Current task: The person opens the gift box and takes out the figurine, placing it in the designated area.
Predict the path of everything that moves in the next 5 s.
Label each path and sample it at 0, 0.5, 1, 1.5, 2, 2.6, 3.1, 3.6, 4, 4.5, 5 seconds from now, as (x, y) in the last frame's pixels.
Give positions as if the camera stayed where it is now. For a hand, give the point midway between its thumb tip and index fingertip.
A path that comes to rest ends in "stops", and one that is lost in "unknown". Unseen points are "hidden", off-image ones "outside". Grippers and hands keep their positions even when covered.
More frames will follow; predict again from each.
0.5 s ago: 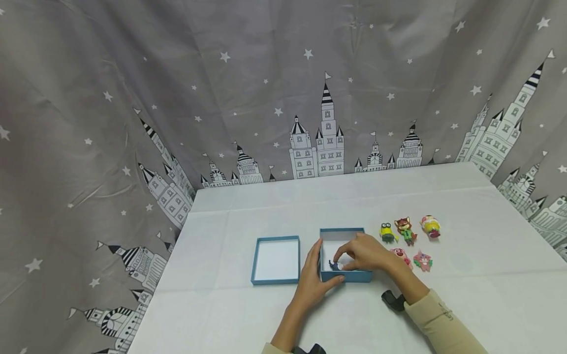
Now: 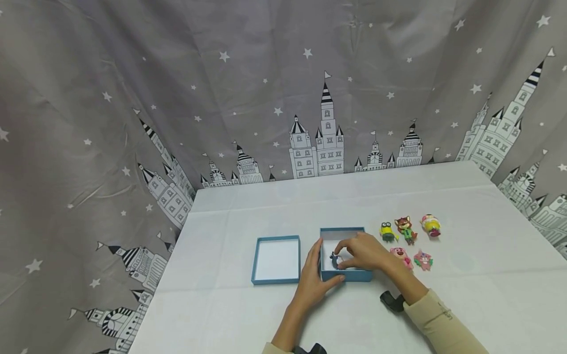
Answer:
gray rabbit figurine in blue outfit: (338, 262) (339, 262) (340, 262) (339, 261) (338, 260) (338, 260) (338, 256) (358, 235) (396, 224) (440, 239) (447, 258)
right hand: (326, 261) (330, 261) (331, 263) (330, 263) (330, 263) (329, 262) (327, 258) (346, 238) (385, 228) (428, 242) (435, 259)

